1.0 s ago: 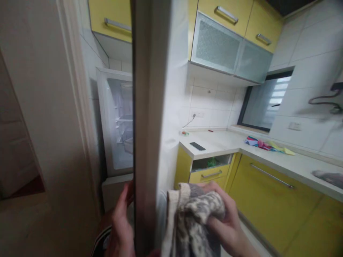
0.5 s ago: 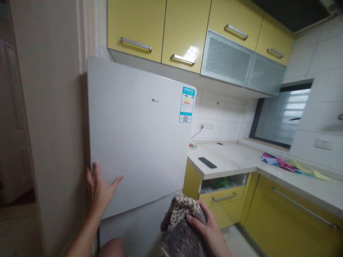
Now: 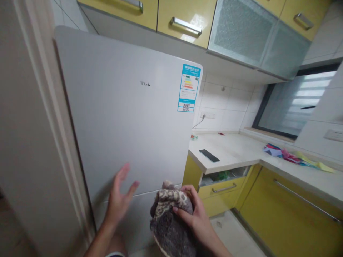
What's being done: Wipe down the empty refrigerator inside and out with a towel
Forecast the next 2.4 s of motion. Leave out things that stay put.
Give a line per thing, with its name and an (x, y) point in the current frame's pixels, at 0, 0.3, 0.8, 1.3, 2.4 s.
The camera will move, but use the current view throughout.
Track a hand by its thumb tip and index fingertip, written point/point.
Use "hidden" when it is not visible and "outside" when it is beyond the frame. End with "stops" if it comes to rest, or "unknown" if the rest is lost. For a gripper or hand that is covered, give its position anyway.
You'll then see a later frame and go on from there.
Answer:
gray patterned towel: (171, 223) (164, 210) (161, 210) (162, 203) (148, 187)
left hand: (135, 181)/(124, 166) (157, 194)/(150, 195) (153, 186)/(155, 189) (142, 180)/(139, 183) (146, 157)/(140, 158)

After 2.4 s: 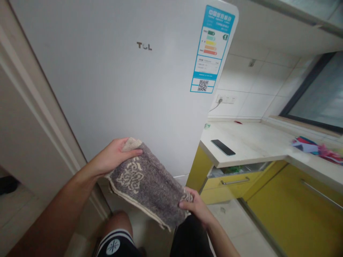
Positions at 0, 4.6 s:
gray patterned towel: (149, 187) (157, 168)
left hand: (147, 152)/(142, 151) (111, 177)/(91, 172)

